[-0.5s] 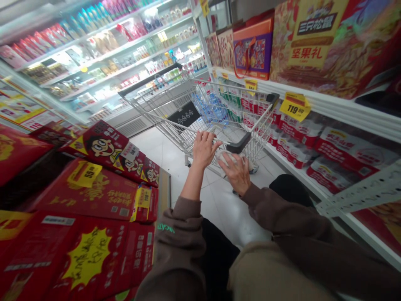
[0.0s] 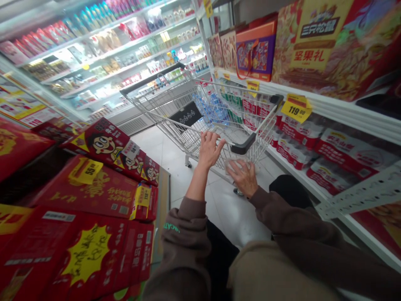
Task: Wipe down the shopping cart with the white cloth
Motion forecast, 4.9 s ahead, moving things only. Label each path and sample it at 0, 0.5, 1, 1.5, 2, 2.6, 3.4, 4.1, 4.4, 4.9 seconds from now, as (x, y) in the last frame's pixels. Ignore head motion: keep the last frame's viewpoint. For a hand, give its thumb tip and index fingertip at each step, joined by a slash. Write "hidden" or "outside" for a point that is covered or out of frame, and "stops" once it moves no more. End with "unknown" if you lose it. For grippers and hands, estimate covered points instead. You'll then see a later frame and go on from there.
metal shopping cart: (209, 125) (211, 124) (209, 122) (208, 123) (211, 122) (209, 125) (207, 123) (203, 126) (201, 124) (198, 127)
white cloth: (233, 169) (235, 175) (246, 166) (230, 175) (225, 182) (236, 171) (226, 178) (221, 178) (240, 162) (237, 166)
left hand: (223, 140)/(221, 139) (229, 139)/(228, 141) (234, 150)/(234, 142) (229, 154)/(231, 144) (217, 158)/(222, 149) (201, 164)/(208, 158) (215, 162)/(211, 153) (220, 157)/(213, 147) (215, 161)/(211, 150) (191, 171)/(194, 161)
right hand: (234, 172)/(226, 170) (236, 179)/(230, 176) (245, 170)/(241, 166) (235, 177)/(227, 175) (229, 181)/(223, 180) (233, 174)/(230, 172) (226, 174)/(222, 171) (222, 176)/(218, 176) (239, 162)/(237, 157) (234, 166)/(231, 164)

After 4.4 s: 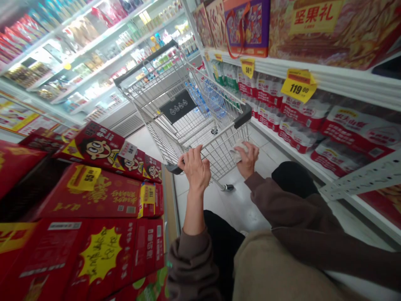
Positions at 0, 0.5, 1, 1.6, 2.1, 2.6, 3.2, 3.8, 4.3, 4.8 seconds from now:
metal shopping cart: (188, 120) (185, 123) (180, 125) (184, 124) (185, 121) (187, 120) (190, 121) stops
white cloth: (238, 154) (235, 159) (234, 162) (247, 146) (244, 134) (244, 150) (245, 159) (241, 146) (237, 148) (237, 150)
left hand: (207, 160)/(204, 146) (182, 174)/(187, 160) (179, 178)/(183, 166) (184, 174)/(186, 162) (188, 167)/(188, 159) (201, 168)/(190, 153) (236, 163)/(230, 151) (237, 161)/(232, 150) (226, 163)/(220, 153) (228, 163)/(223, 153)
right hand: (237, 154)/(234, 150) (232, 159)/(228, 157) (231, 163)/(227, 161) (246, 149)/(242, 145) (241, 138)/(238, 134) (245, 154)/(242, 145) (245, 158)/(241, 152) (246, 151)/(240, 145) (244, 155)/(236, 147) (242, 157)/(233, 150)

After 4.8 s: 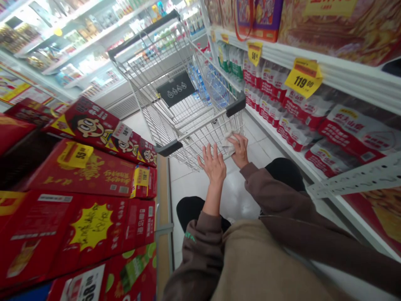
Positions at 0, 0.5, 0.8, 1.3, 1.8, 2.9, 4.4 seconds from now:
white cloth: (230, 142) (228, 148) (239, 141) (240, 137) (241, 150) (224, 152) (220, 160)
left hand: (219, 154)/(215, 143) (210, 155)/(206, 146) (207, 153)/(206, 148) (235, 147)/(230, 140) (233, 152)/(232, 145) (195, 163)/(189, 156) (192, 163)/(194, 156)
right hand: (234, 150)/(226, 142) (230, 151)/(223, 145) (241, 144)/(238, 137) (243, 142)/(240, 133) (242, 149)/(239, 140) (227, 155)/(219, 149) (221, 158)/(216, 154)

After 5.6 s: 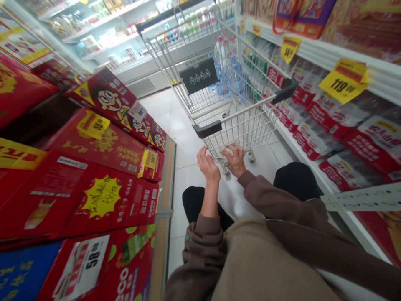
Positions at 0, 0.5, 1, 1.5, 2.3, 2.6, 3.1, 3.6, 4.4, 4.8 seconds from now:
metal shopping cart: (218, 94) (219, 95) (215, 92) (214, 92) (214, 90) (215, 91) (218, 89) (222, 85) (225, 85) (226, 84)
white cloth: (225, 153) (226, 167) (211, 155) (207, 159) (218, 148) (224, 148) (250, 138) (257, 132) (265, 127) (259, 124)
left hand: (207, 155)/(208, 146) (204, 152)/(210, 146) (188, 143)/(201, 141) (182, 141)/(198, 135) (201, 152)/(211, 142) (206, 151)/(213, 141) (232, 147)/(231, 135) (232, 143)/(229, 134) stops
right hand: (228, 158)/(221, 154) (225, 161)/(220, 157) (212, 160)/(205, 158) (212, 162)/(203, 159) (224, 151)/(220, 150) (228, 149)/(225, 147) (243, 140)/(241, 137) (255, 133)/(251, 130) (272, 126)/(266, 121) (261, 127)/(256, 125)

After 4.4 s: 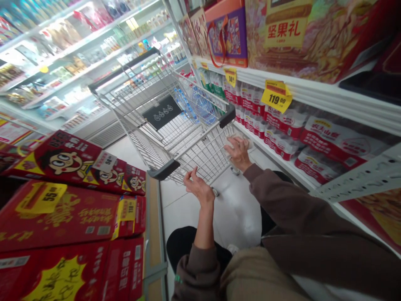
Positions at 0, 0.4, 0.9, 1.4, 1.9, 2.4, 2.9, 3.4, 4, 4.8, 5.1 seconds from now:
white cloth: (230, 148) (221, 150) (226, 150) (244, 149) (236, 161) (242, 148) (232, 146) (237, 154) (230, 149) (218, 160) (215, 164)
left hand: (195, 178)/(194, 167) (197, 176)/(196, 167) (204, 175)/(201, 165) (214, 167)/(211, 158) (218, 168)/(214, 159) (218, 169)/(214, 160) (218, 169)/(215, 161) (217, 170)/(216, 162) (198, 180)/(195, 170) (205, 181)/(199, 171) (193, 185)/(186, 176)
right hand: (235, 146)/(228, 143) (224, 151)/(218, 151) (227, 150)/(224, 146) (246, 153)/(247, 142) (240, 159)/(235, 151) (244, 153)/(240, 145) (237, 150)/(231, 146) (240, 151)/(232, 148) (236, 151)/(228, 146) (224, 163)/(218, 158) (219, 166)/(214, 161)

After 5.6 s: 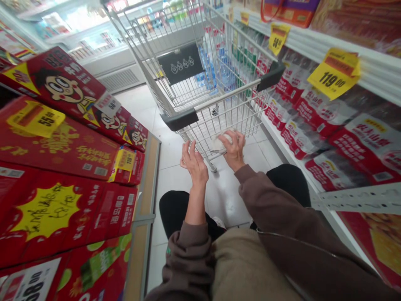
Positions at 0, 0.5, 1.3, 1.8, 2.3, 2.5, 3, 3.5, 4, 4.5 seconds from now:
metal shopping cart: (198, 82) (197, 87) (191, 87) (191, 88) (196, 89) (195, 87) (198, 88) stops
white cloth: (219, 145) (214, 154) (200, 158) (202, 170) (199, 166) (198, 164) (205, 162) (214, 161) (219, 157) (223, 157)
left hand: (196, 152)/(194, 141) (185, 156)/(186, 143) (167, 156)/(176, 136) (166, 156)/(179, 142) (177, 153)/(191, 145) (178, 155)/(192, 146) (181, 153)/(197, 149) (182, 153)/(196, 151) (184, 156)/(197, 150) (182, 158)/(196, 152)
right hand: (226, 146)/(219, 140) (215, 152)/(211, 147) (207, 157)/(198, 153) (207, 167)/(198, 163) (202, 166)/(196, 159) (204, 165)/(197, 160) (211, 160)/(205, 157) (215, 159)/(211, 156) (221, 154)/(216, 150) (223, 155)/(219, 154)

